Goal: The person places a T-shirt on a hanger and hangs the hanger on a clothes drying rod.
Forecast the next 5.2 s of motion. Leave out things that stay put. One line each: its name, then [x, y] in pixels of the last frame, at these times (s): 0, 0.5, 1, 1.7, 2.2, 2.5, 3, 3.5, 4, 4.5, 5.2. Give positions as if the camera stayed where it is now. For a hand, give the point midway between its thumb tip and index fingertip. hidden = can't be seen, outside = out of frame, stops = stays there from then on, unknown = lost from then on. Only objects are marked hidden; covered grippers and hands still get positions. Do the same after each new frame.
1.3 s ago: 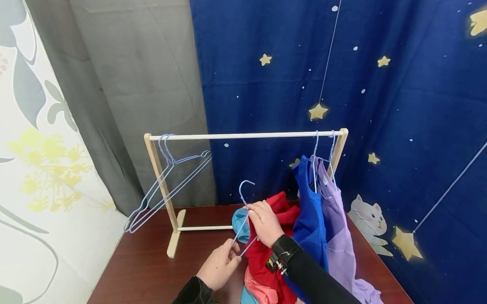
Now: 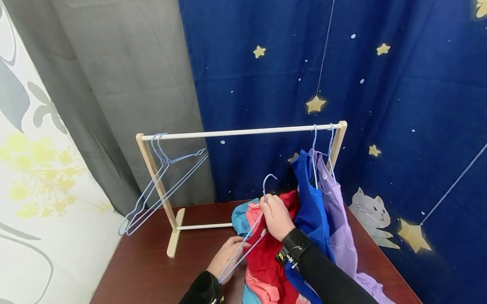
light blue wire hanger: [262, 215] [264, 214] [268, 211] [271, 207] [274, 207] [274, 208] [273, 211] [274, 213] [270, 214] [266, 216] [263, 217]
red T-shirt: [266, 258] [267, 257] [268, 257] [266, 256] [267, 255] [266, 257] [265, 260] [264, 261] [261, 261] [260, 263] [259, 265]
left hand: [250, 246] [254, 251] [250, 266] [238, 269] [236, 273] [231, 275] [234, 268] [236, 258] [240, 249] [248, 245] [255, 238]
right hand: [265, 203] [267, 203] [272, 201] [274, 198] [277, 199] [276, 199] [276, 202] [277, 203] [273, 205] [268, 206] [264, 208]

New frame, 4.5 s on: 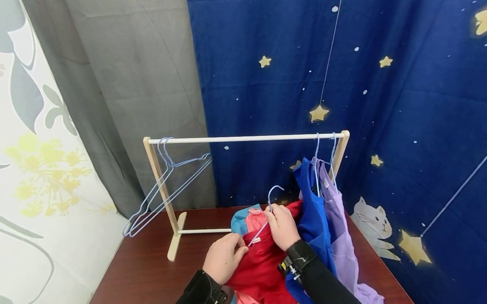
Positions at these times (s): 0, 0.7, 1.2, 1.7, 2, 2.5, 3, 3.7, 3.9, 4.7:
light blue wire hanger: [268, 221] [264, 222] [262, 223] [262, 222] [268, 219] [267, 211] [264, 210] [262, 211] stops
red T-shirt: [261, 269] [260, 271] [258, 273] [257, 273] [259, 269] [264, 261] [262, 259] stops
left hand: [249, 250] [256, 243] [258, 238] [254, 240] [249, 253] [245, 252] [241, 251] [238, 251] [238, 252] [233, 258]
right hand: [270, 212] [266, 214] [264, 214] [263, 213] [269, 210] [278, 202] [283, 203] [287, 201] [288, 200] [297, 194]

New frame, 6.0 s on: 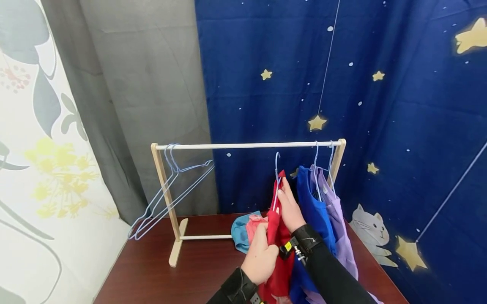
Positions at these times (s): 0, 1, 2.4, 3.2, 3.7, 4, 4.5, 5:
light blue wire hanger: [277, 187] [301, 172] [298, 177] stops
red T-shirt: [279, 237] [290, 192] [289, 233] [292, 215] stops
left hand: [279, 236] [310, 208] [276, 223] [232, 227] [189, 223] [167, 207] [166, 204] [173, 213]
right hand: [285, 184] [307, 171] [300, 186] [265, 210] [263, 225] [264, 228] stops

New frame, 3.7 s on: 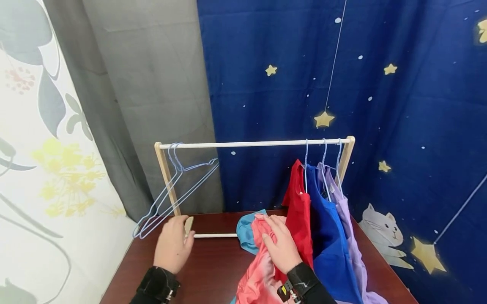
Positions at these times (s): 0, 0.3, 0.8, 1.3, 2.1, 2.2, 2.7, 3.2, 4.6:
light blue wire hanger: [183, 179] [183, 179] [184, 178] [185, 178] [181, 177] [181, 181] [198, 202] [212, 219] [219, 235]
left hand: [193, 223] [171, 206] [170, 203] [177, 212] [175, 217] [176, 223] [188, 243] [200, 259] [210, 273]
right hand: [267, 226] [269, 228] [270, 230] [269, 231] [269, 232] [270, 232] [271, 232] [268, 232] [266, 249]

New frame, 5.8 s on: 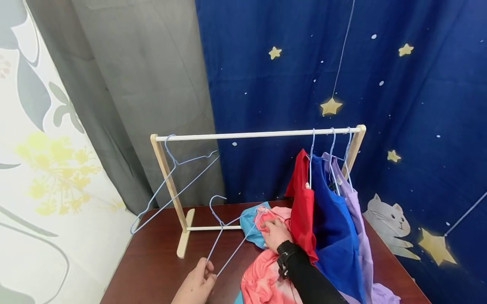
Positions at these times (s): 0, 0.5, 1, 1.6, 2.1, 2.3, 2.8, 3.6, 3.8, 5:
light blue wire hanger: [224, 232] [226, 227] [224, 225] [224, 227] [225, 229] [225, 229] [228, 232] [238, 231] [239, 231] [244, 226]
left hand: [218, 274] [219, 266] [217, 264] [218, 267] [218, 271] [218, 272] [220, 275] [226, 274] [227, 273] [240, 268]
right hand: [268, 230] [270, 235] [279, 227] [276, 216] [278, 213] [280, 214] [280, 203] [270, 205] [268, 207] [251, 216]

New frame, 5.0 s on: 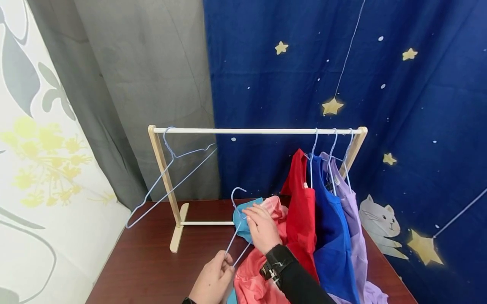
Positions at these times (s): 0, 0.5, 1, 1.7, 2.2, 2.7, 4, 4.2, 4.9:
light blue wire hanger: [241, 224] [250, 227] [261, 210] [270, 203] [272, 199] [272, 200] [262, 209] stops
left hand: [236, 265] [247, 266] [244, 244] [255, 251] [238, 254] [226, 257] [245, 234] [244, 233] [235, 246]
right hand: [249, 214] [252, 222] [263, 203] [272, 198] [275, 194] [276, 193] [265, 204] [265, 204] [274, 198]

